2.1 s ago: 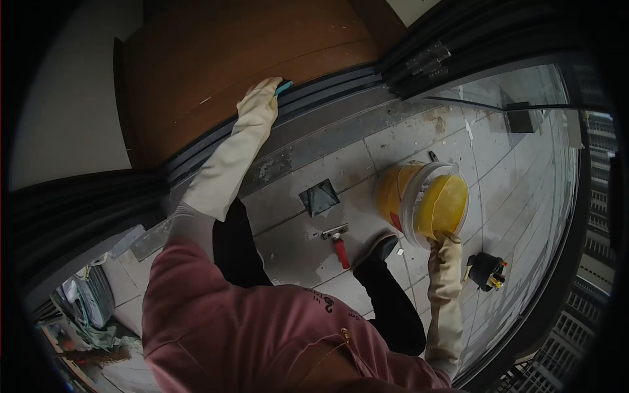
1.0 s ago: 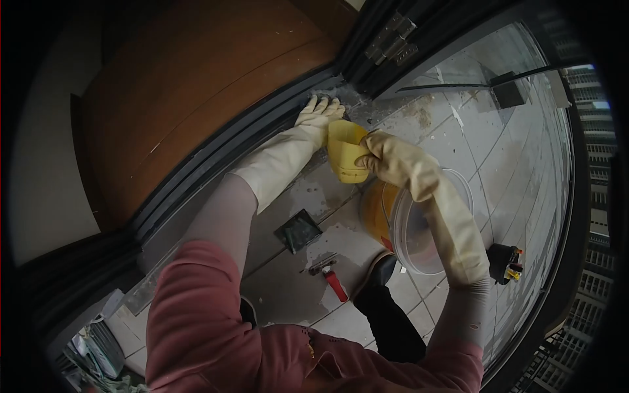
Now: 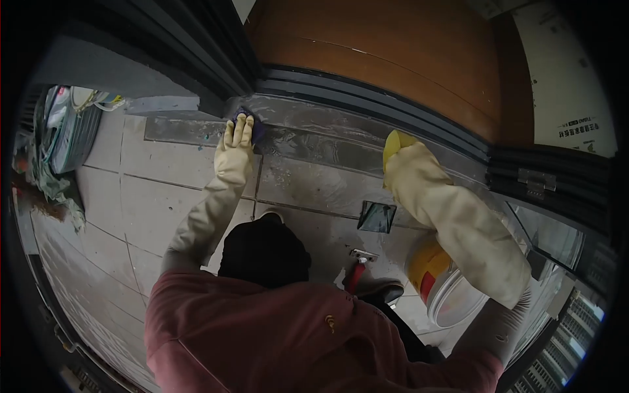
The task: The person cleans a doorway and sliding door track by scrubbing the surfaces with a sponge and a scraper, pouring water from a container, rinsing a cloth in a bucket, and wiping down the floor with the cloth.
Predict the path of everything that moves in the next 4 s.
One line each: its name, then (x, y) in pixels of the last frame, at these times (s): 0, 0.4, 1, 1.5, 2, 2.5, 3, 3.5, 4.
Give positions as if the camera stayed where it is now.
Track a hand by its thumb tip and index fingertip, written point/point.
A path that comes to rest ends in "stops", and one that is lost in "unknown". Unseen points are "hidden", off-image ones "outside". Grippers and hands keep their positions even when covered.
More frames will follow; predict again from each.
blue and purple scouring sponge: (250, 128) (260, 114) (231, 127) (292, 124) (283, 104) (335, 123) (344, 125) (413, 148) (388, 131)
yellow plastic container: (398, 149) (478, 245) (481, 288) (480, 315) (326, 191) (340, 177) (386, 181) (432, 204) (423, 219)
left hand: (252, 143)/(252, 119) (270, 117)/(263, 99) (224, 125)/(230, 111) (277, 133)/(289, 110) (276, 119)/(289, 96) (325, 144)/(341, 126) (332, 140)/(351, 122) (398, 156)/(415, 148) (374, 124)/(374, 119)
right hand: (401, 192)/(394, 184) (446, 264)/(447, 251) (445, 278)/(450, 273) (458, 319)/(466, 315) (341, 236)/(353, 219) (347, 210)/(363, 199) (390, 184)/(397, 191) (444, 214)/(448, 220) (425, 225)/(431, 229)

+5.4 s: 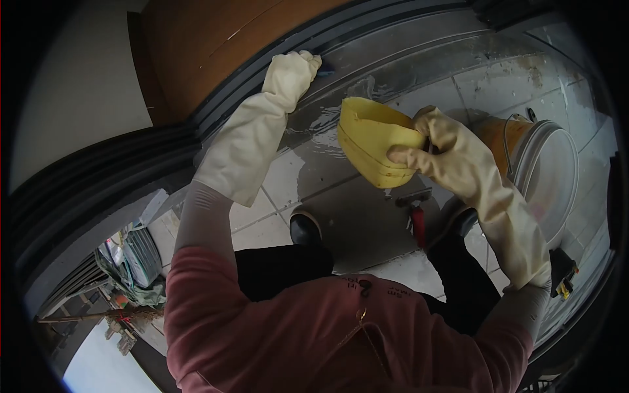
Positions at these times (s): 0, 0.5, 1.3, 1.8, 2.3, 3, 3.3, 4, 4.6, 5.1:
blue and purple scouring sponge: (321, 72) (293, 88) (287, 90) (251, 114) (309, 121) (267, 76) (403, 28) outside hidden hidden
yellow plastic container: (380, 141) (362, 135) (409, 182) (376, 198) (364, 207) stops
left hand: (306, 69)/(309, 64) (280, 83)/(282, 79) (270, 94)/(271, 88) (238, 117)/(239, 111) (300, 144)/(289, 125) (230, 148)/(240, 143) (230, 145)/(238, 138) (242, 67)/(239, 53) stops
right hand: (393, 144)/(421, 152) (373, 148)/(404, 135) (419, 196)/(424, 199) (392, 222)/(394, 214) (295, 147)/(286, 103) (253, 79)/(242, 61) (393, 27)/(386, 6) outside (461, 3)/outside outside

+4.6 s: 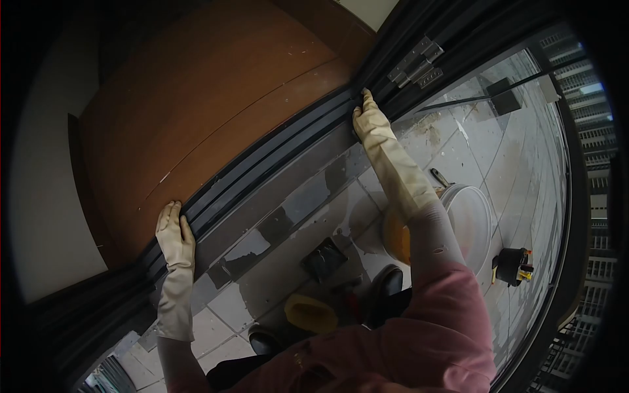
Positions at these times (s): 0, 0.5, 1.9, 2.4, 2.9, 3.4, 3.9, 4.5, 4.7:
blue and purple scouring sponge: hidden hidden hidden (261, 138) (223, 170) (249, 157) (295, 240) stops
red-handled scraper: (351, 298) (351, 298) (351, 298) (351, 298) (351, 298) (351, 298) (351, 298) (362, 224) (339, 137)
right hand: (358, 105)/(364, 91) (349, 105)/(350, 90) (285, 119)/(286, 116) (270, 139)/(271, 136) (230, 154)/(236, 151) (245, 167)/(247, 166) (349, 274)/(355, 260) (367, 240)/(356, 226) (343, 142)/(334, 135)

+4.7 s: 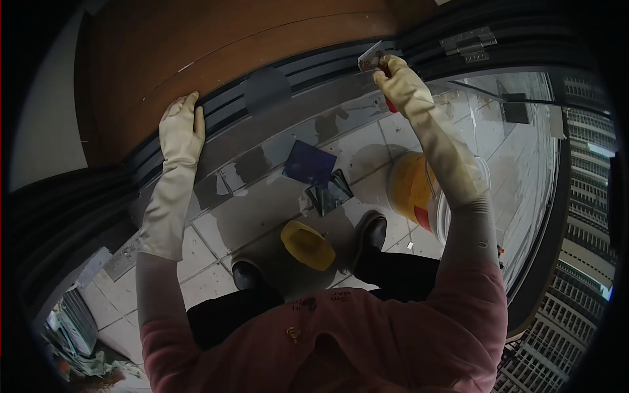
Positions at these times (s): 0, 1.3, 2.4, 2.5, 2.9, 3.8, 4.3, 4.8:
blue and purple scouring sponge: (309, 164) (309, 164) (309, 164) (309, 164) (309, 164) (303, 162) (299, 162) (342, 44)
red-handled scraper: (381, 75) (354, 36) (336, 36) (304, 49) (329, 170) (335, 220) stops
left hand: (197, 106)/(196, 93) (197, 104)/(197, 90) (197, 105)/(197, 90) (197, 106)/(197, 91) (199, 103)/(199, 85) (339, 162)/(350, 139) (205, 124)/(194, 101) (177, 206)/(169, 189)
right hand: (386, 79)/(381, 70) (355, 40)/(352, 37) (332, 40)/(330, 35) (304, 57)/(301, 51) (324, 180)/(321, 172) (326, 186)/(335, 157) (308, 178)/(306, 157) (330, 52)/(339, 48)

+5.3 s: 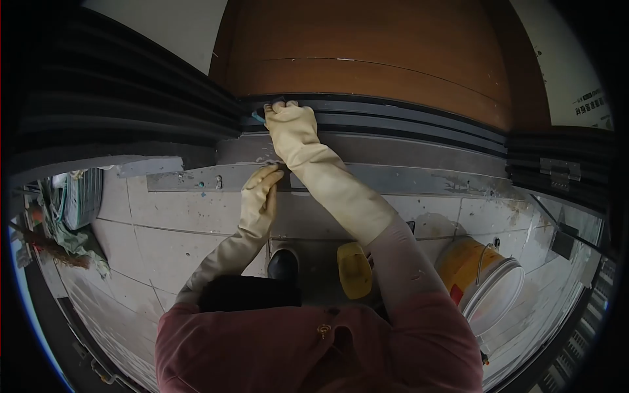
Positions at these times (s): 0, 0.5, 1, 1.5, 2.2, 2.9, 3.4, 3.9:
blue and purple scouring sponge: (261, 117) (268, 133) (314, 130) (272, 130) (445, 116) (348, 104) (343, 108) (462, 150)
left hand: (271, 186)/(278, 176) (276, 196)/(282, 186) (270, 197)/(273, 187) (261, 195)/(264, 184) (270, 161)/(281, 148) (303, 138)/(316, 126) (314, 109)/(323, 94) (297, 103)/(301, 88)
right hand: (286, 117)/(285, 109) (283, 135)/(271, 124) (308, 129)/(298, 124) (273, 130)/(266, 126) (438, 128)/(440, 109) (371, 100)/(372, 109) (363, 100)/(367, 112) (477, 148)/(469, 155)

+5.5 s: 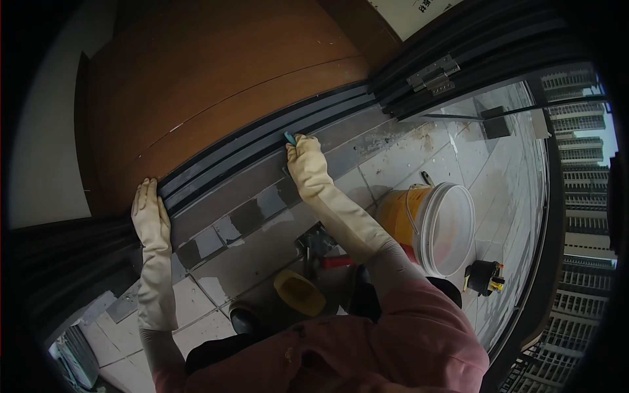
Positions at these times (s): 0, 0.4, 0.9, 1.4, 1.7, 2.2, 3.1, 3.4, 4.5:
blue and purple scouring sponge: (292, 140) (302, 227) stops
dark purple cloth: hidden hidden hidden hidden (415, 220) (436, 224) (479, 229) (497, 234) (557, 235)
left hand: (156, 195)/(153, 180) (154, 200)/(155, 181) (296, 247)/(301, 240) (371, 269)/(384, 248) (461, 263)/(447, 258) (431, 217)/(426, 213) (466, 214)/(463, 229) (505, 212)/(498, 225) (568, 237)/(563, 243)
right hand: (299, 136)/(298, 139) (322, 209)/(323, 192) (418, 222)/(422, 213) (402, 243)/(406, 234) (416, 229)/(417, 225) (441, 224)/(443, 214) (496, 219)/(488, 217) (479, 222)/(477, 206) (553, 205)/(542, 215)

